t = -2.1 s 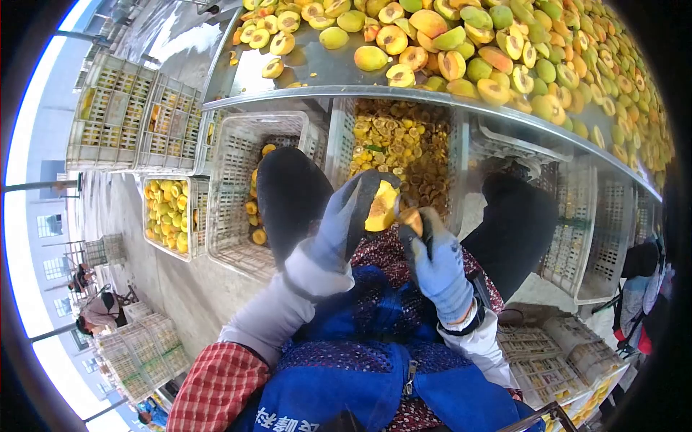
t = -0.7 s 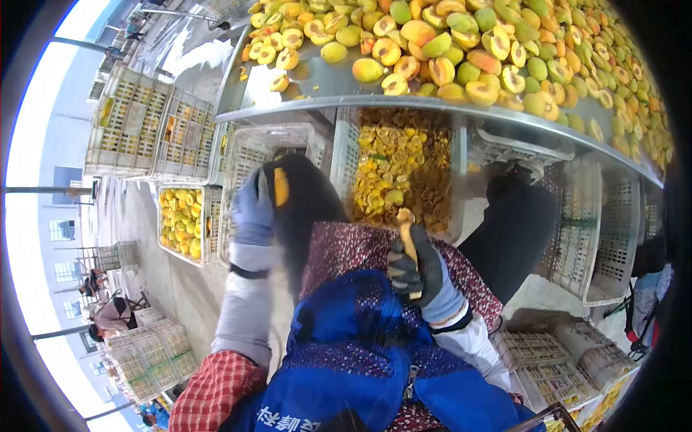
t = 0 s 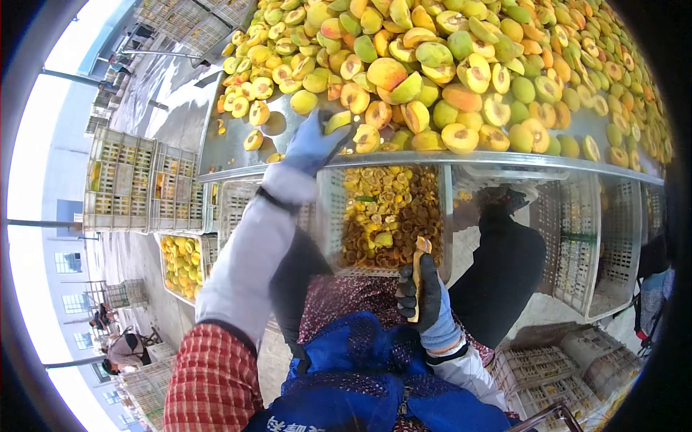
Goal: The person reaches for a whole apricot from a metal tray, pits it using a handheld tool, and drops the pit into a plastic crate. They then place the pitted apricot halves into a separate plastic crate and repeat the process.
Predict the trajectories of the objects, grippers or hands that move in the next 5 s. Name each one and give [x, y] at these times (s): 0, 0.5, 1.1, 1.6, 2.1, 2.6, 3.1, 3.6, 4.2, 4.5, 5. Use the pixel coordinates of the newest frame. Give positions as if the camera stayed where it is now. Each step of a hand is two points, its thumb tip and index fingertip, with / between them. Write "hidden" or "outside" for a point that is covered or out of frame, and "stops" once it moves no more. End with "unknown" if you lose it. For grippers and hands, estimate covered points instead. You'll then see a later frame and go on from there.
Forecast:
wooden-handled pitting tool: [418, 268] [398, 270] [381, 287] [371, 293] [359, 311] [365, 314] [368, 316] [379, 304] [368, 329] [367, 331] [370, 324]
red-blushed apricot half: [337, 122] [360, 268] [353, 293] [335, 285] [345, 298] [345, 298] [336, 305] [362, 288] [365, 297] [361, 302] [373, 289]
left hand: [349, 133]/[339, 119] [340, 248]/[365, 249] [346, 282]/[355, 264] [306, 263]/[336, 260] [328, 282]/[346, 271] [343, 290]/[353, 277] [351, 301]/[346, 281] [373, 284]/[376, 276] [371, 292]/[381, 279] [362, 299]/[378, 285] [358, 267]/[372, 268]
right hand: [428, 257]/[407, 273] [387, 284]/[395, 259] [369, 291]/[371, 292] [366, 304]/[371, 291] [359, 326]/[366, 308] [359, 333]/[371, 303] [359, 333]/[371, 302] [375, 318]/[369, 305] [379, 316]/[361, 335] [378, 317]/[360, 344] [386, 314]/[370, 343]

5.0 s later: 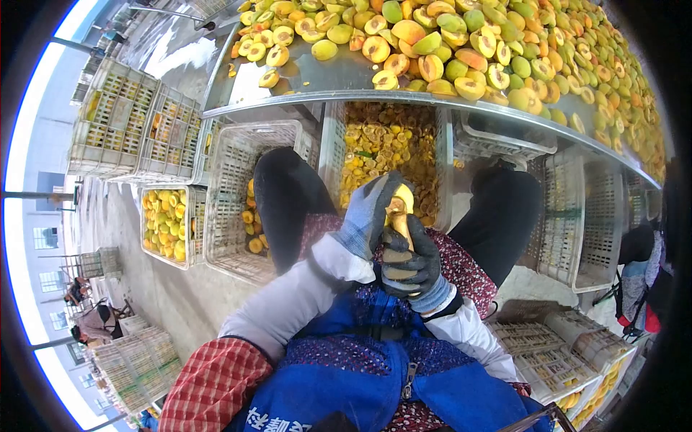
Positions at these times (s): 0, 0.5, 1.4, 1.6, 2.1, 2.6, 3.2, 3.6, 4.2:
wooden-handled pitting tool: [401, 230] [413, 242] [424, 181] [405, 186] [404, 188] [392, 221] [395, 232] [395, 243] [397, 224]
red-blushed apricot half: [398, 201] [223, 178] hidden hidden hidden hidden hidden hidden hidden
yellow-green apricot half: [385, 81] [385, 81] [401, 152] [387, 172] [372, 193] [386, 198] [391, 206] [405, 207] [246, 180]
left hand: [386, 175]/[397, 180] [231, 173]/[211, 168] [407, 159]/[410, 129] [379, 187]/[392, 153] [356, 170]/[375, 166] [369, 187]/[383, 177] [395, 196]/[398, 190] [407, 194]/[412, 186] [228, 167]/[237, 159]
right hand: [416, 221]/[403, 249] [425, 219]/[395, 237] [435, 172]/[418, 179] [414, 177]/[398, 189] [390, 208]/[397, 187] [389, 242]/[398, 217] [391, 250]/[401, 220] [409, 226]/[389, 247] [407, 212]/[390, 228]

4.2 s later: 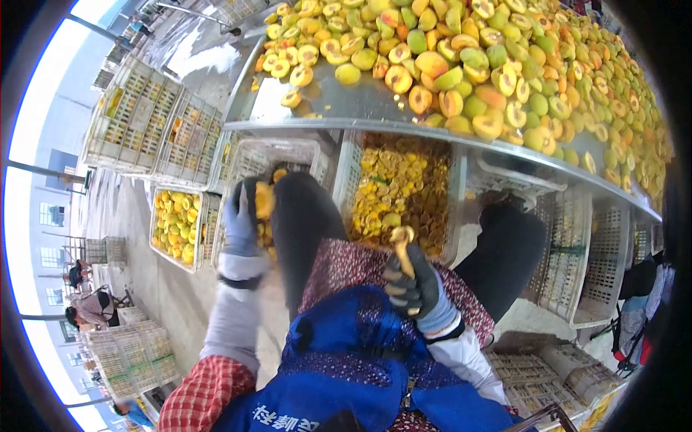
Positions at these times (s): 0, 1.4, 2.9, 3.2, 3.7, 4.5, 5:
wooden-handled pitting tool: [404, 259] [422, 220] [431, 231] [439, 227] [423, 236] [400, 260] [407, 261]
yellow-green apricot half: hidden hidden [354, 76] [407, 229] [383, 236] [390, 235] [396, 233]
left hand: [246, 187]/[255, 179] outside [372, 81]/[340, 73] [402, 203]/[417, 236] [356, 208]/[387, 214] [398, 227]/[400, 220] [405, 229]/[407, 221]
right hand: [415, 248]/[397, 263] [429, 211]/[413, 224] [433, 221]/[421, 229] [419, 245]/[430, 211] [415, 262]/[427, 236] [393, 283]/[408, 253] [401, 281]/[412, 254]

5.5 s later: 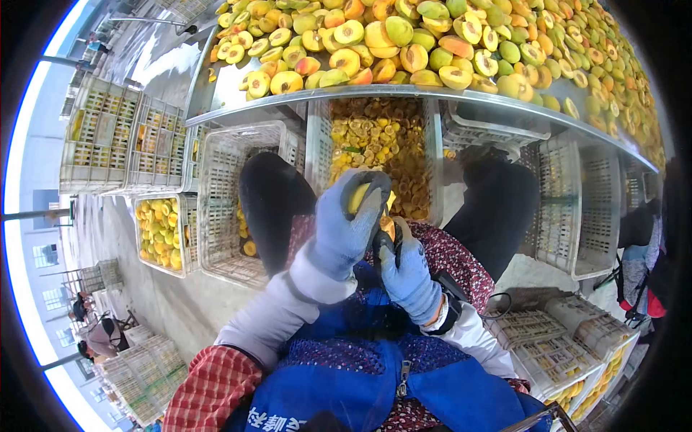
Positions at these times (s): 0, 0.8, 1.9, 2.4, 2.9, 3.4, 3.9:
wooden-handled pitting tool: [387, 228] [385, 237] [399, 207] [392, 184] [406, 193] [380, 219] [386, 228]
yellow-green apricot half: [367, 199] [396, 205] hidden hidden hidden hidden hidden
greenish apricot half: [333, 78] [333, 78] [335, 72] [372, 175] [373, 203] stops
left hand: [378, 192]/[378, 178] [387, 188]/[399, 184] [343, 77]/[333, 59] [354, 152]/[366, 147] [350, 186]/[358, 167] [356, 185]/[368, 173] [372, 195]/[375, 179]
right hand: [379, 249]/[391, 216] [398, 226]/[379, 257] [409, 192]/[391, 213] [391, 203]/[403, 178] [389, 211]/[395, 184] [378, 243]/[389, 213] [378, 246]/[390, 209]

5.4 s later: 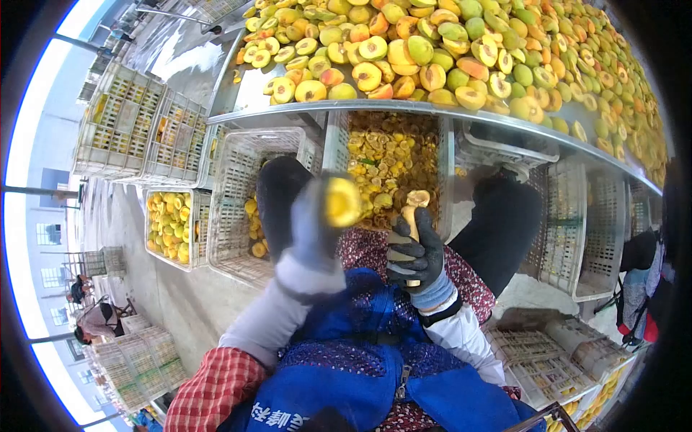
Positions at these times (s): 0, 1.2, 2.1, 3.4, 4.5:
wooden-handled pitting tool: [411, 224] [405, 188] [421, 211] [404, 236] [403, 237]
yellow-green apricot half: [343, 93] [386, 166] [393, 205] [402, 213] [396, 211]
left hand: [330, 184]/[336, 177] [374, 152]/[390, 140] [405, 206]/[407, 188] [400, 208]/[411, 196] [409, 203]/[414, 193]
right hand: [423, 214]/[409, 231] [411, 198]/[407, 188] [412, 223]/[424, 205] [400, 246]/[412, 218] [403, 254]/[395, 247]

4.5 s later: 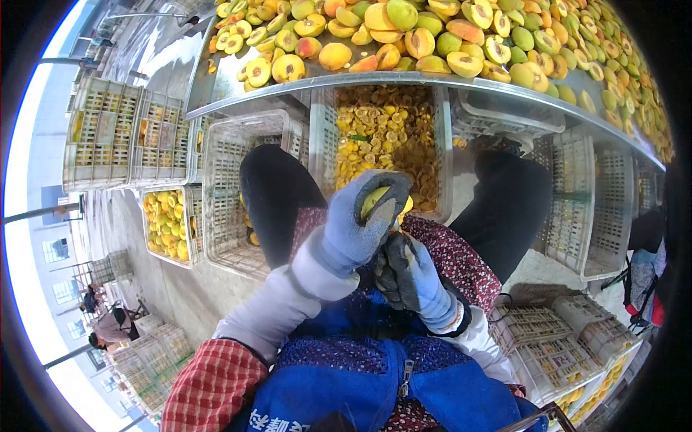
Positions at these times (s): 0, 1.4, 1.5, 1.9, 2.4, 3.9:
wooden-handled pitting tool: [394, 229] [391, 223] [398, 216] [409, 166] [380, 196] [389, 255]
orange-yellow apricot half: [335, 56] [335, 56] [338, 53] [365, 124] [358, 166] [384, 199]
left hand: [394, 196]/[401, 181] [305, 83]/[291, 77] [341, 65]/[325, 38] [349, 95]/[371, 98] [345, 162]/[356, 144] [405, 210]/[413, 188]
right hand: [394, 248]/[385, 239] [403, 197]/[379, 222] [408, 192]/[385, 219] [409, 179]/[400, 172] [370, 224]/[387, 187] [401, 227]/[379, 256]

